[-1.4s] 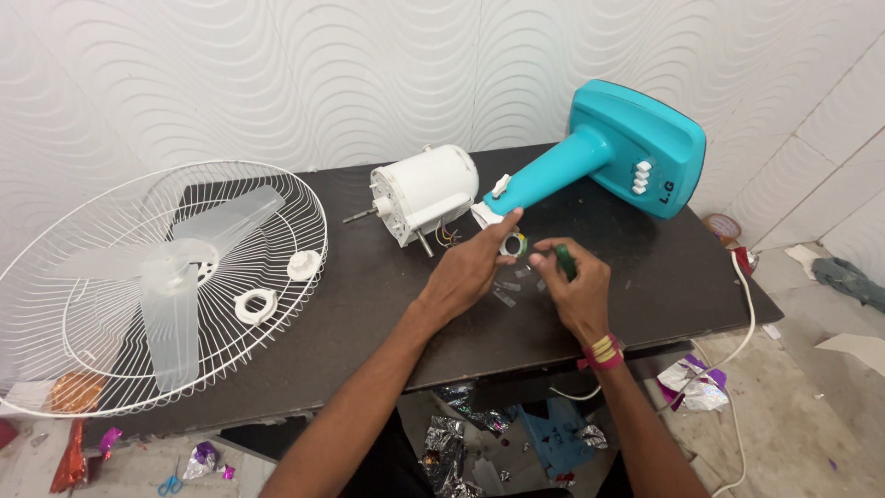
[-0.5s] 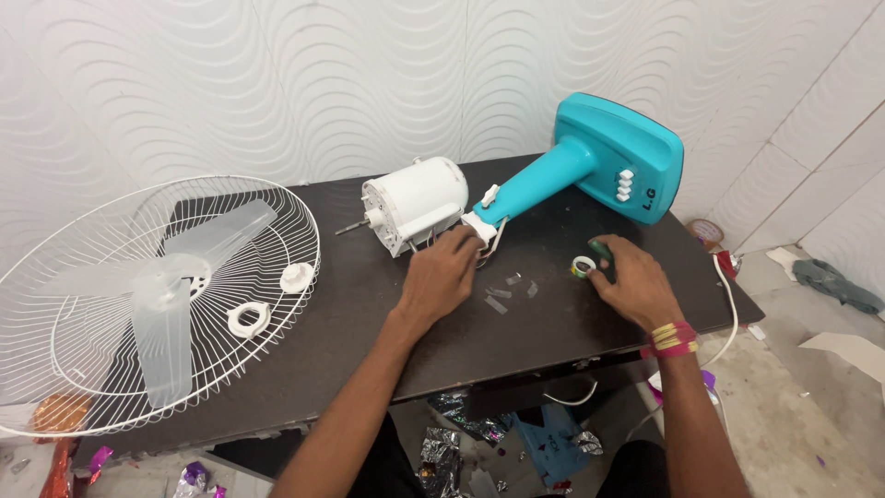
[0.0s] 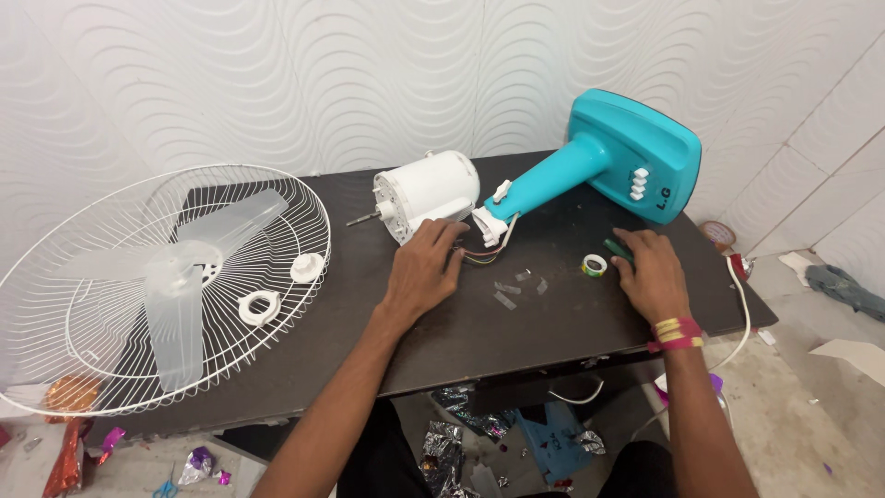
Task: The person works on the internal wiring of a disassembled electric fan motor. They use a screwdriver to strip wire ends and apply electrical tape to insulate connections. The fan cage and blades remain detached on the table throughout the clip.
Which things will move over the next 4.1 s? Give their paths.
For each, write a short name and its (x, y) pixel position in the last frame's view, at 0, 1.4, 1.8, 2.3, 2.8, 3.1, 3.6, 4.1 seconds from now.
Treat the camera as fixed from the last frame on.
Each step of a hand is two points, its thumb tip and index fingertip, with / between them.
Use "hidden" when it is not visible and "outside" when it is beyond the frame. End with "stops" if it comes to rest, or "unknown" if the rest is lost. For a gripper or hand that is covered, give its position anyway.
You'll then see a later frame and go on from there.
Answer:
bundle of thin motor wires: (478, 253) (453, 250) (454, 250) (457, 249) (467, 239) stops
left hand: (459, 253)/(464, 229) (436, 250)/(438, 242) (453, 259)/(440, 244) (453, 249)/(447, 238) (452, 226)/(448, 222) stops
right hand: (618, 259)/(617, 229) (466, 250)/(470, 233) (470, 242)/(476, 222) (462, 236)/(468, 216) (486, 213)/(497, 199) (481, 214)/(496, 198) (466, 217)/(468, 211) (456, 214)/(461, 213)

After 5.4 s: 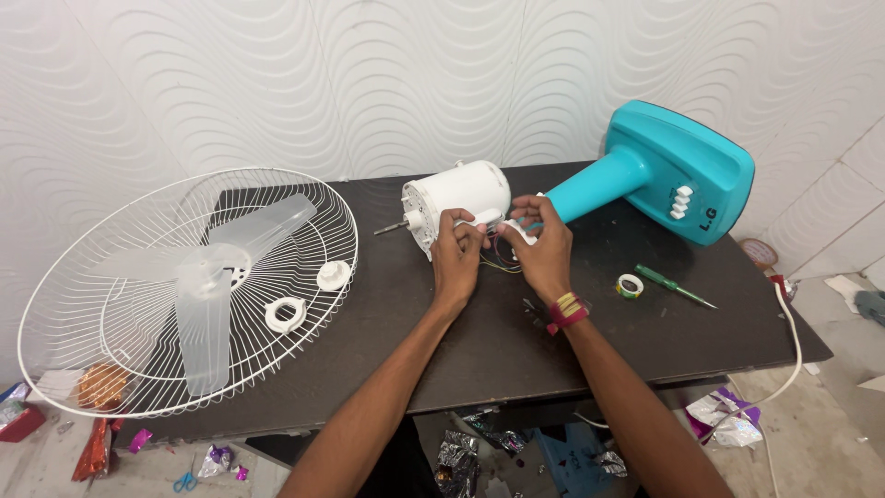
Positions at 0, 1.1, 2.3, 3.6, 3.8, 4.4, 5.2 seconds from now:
left hand: (482, 225)/(472, 221) (491, 237)/(483, 230) (487, 234)/(488, 228) (493, 234)/(488, 228) (485, 231)/(487, 228) (489, 236)/(490, 236) (493, 240)/(491, 231)
right hand: (497, 225)/(515, 204) (494, 231)/(495, 228) (502, 233)/(505, 228) (496, 234)/(500, 221) (496, 231)/(494, 222) (506, 227)/(495, 223) (501, 236)/(500, 232)

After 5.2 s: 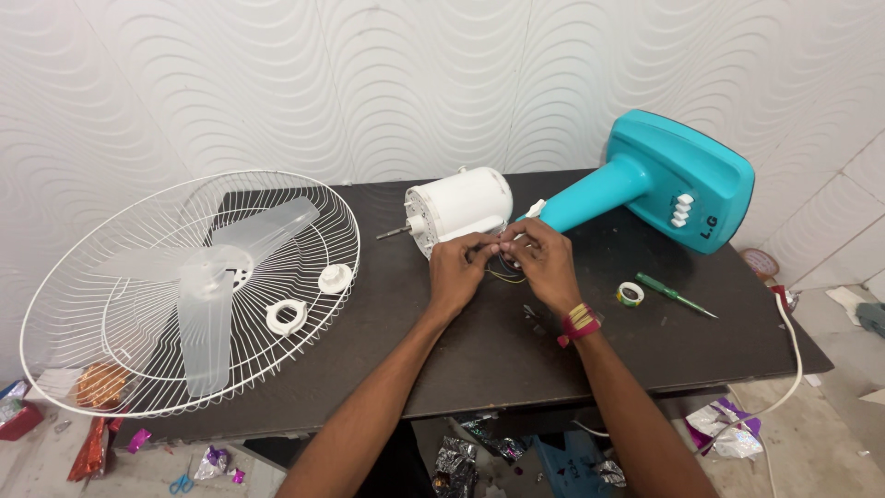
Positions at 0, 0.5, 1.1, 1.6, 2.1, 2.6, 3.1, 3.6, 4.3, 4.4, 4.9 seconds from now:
left hand: (497, 246)/(495, 236) (496, 246)/(498, 236) (495, 248)/(497, 238) (494, 247)/(495, 238) (494, 255)/(486, 232) (479, 266)/(475, 257) (492, 273)/(486, 256) (481, 252)/(480, 247) (483, 241)/(487, 238) stops
right hand: (504, 242)/(504, 238) (514, 244)/(516, 231) (505, 254)/(504, 236) (505, 245)/(506, 236) (512, 239)/(514, 237) (517, 235)/(511, 235) (492, 247)/(514, 231) (510, 232)/(527, 219) (555, 221)/(550, 222) (555, 236)/(551, 236) (561, 299)/(544, 284)

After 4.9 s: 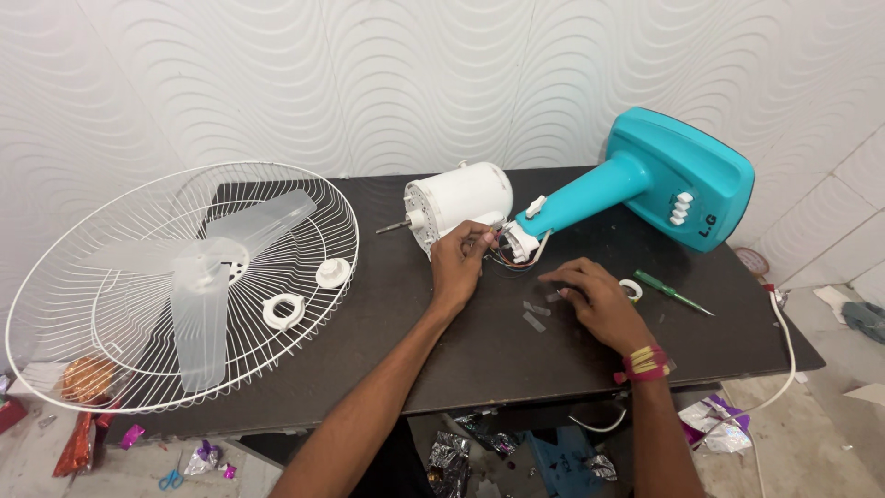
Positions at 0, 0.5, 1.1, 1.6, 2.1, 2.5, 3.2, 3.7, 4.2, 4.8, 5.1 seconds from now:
small clear tape piece: (552, 296) (551, 294) (551, 250) (496, 232) stops
right hand: (563, 294)/(546, 279) (552, 295)/(551, 291) (559, 246)/(555, 233) (499, 232)/(510, 197) (501, 232)/(516, 203) (497, 235)/(516, 196) (498, 237)/(503, 223) (499, 235)/(501, 226) (501, 236)/(504, 227) (499, 233)/(502, 209) (499, 234)/(502, 210)

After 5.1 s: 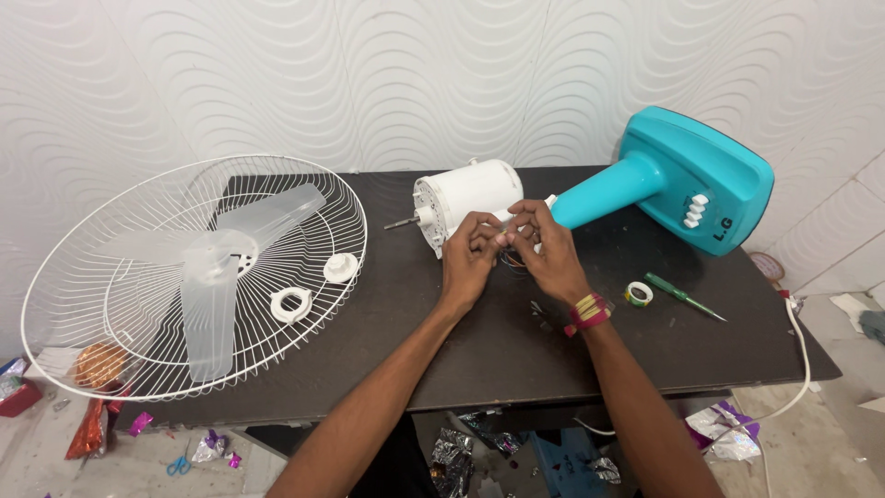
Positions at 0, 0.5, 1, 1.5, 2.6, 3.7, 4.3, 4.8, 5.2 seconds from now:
left hand: (507, 234)/(500, 225) (496, 232)/(497, 229) (488, 227)/(488, 229) (498, 233)/(495, 233) (503, 235)/(501, 232) (506, 236)/(502, 232) (508, 241)/(506, 231) (507, 239)/(498, 235) (498, 238)/(494, 234)

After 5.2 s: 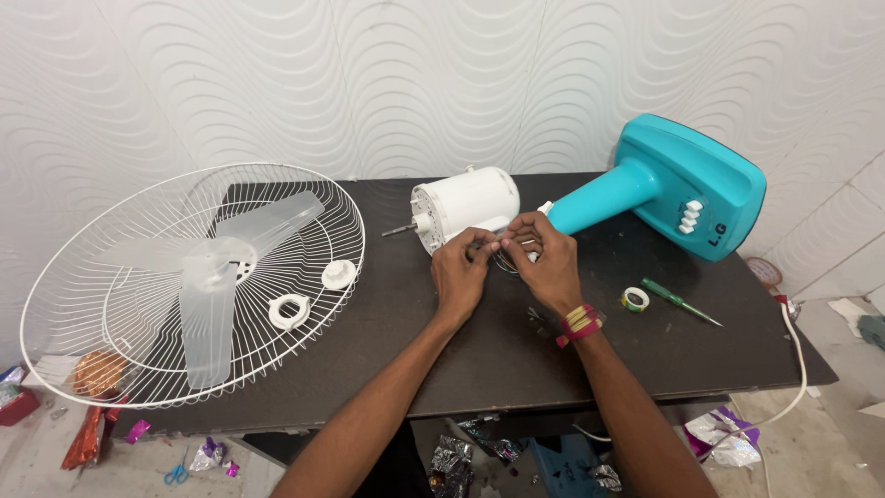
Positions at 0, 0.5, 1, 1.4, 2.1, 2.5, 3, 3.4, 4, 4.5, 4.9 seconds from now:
left hand: (494, 244)/(491, 241) (502, 250)/(500, 243) (500, 251)/(497, 246) (505, 250)/(499, 235) (495, 246)/(482, 231) (495, 245)/(473, 231) (495, 246)/(475, 234) (493, 245)/(475, 238) (503, 275)/(479, 254) (489, 257)/(485, 251) (493, 248)/(492, 242)
right hand: (504, 240)/(512, 226) (512, 241)/(522, 237) (503, 248)/(508, 240) (506, 246)/(506, 236) (506, 249)/(511, 227) (517, 241)/(518, 212) (505, 239)/(513, 222) (505, 239)/(510, 226) (524, 233)/(527, 229) (531, 226)/(527, 220) (520, 252)/(505, 235)

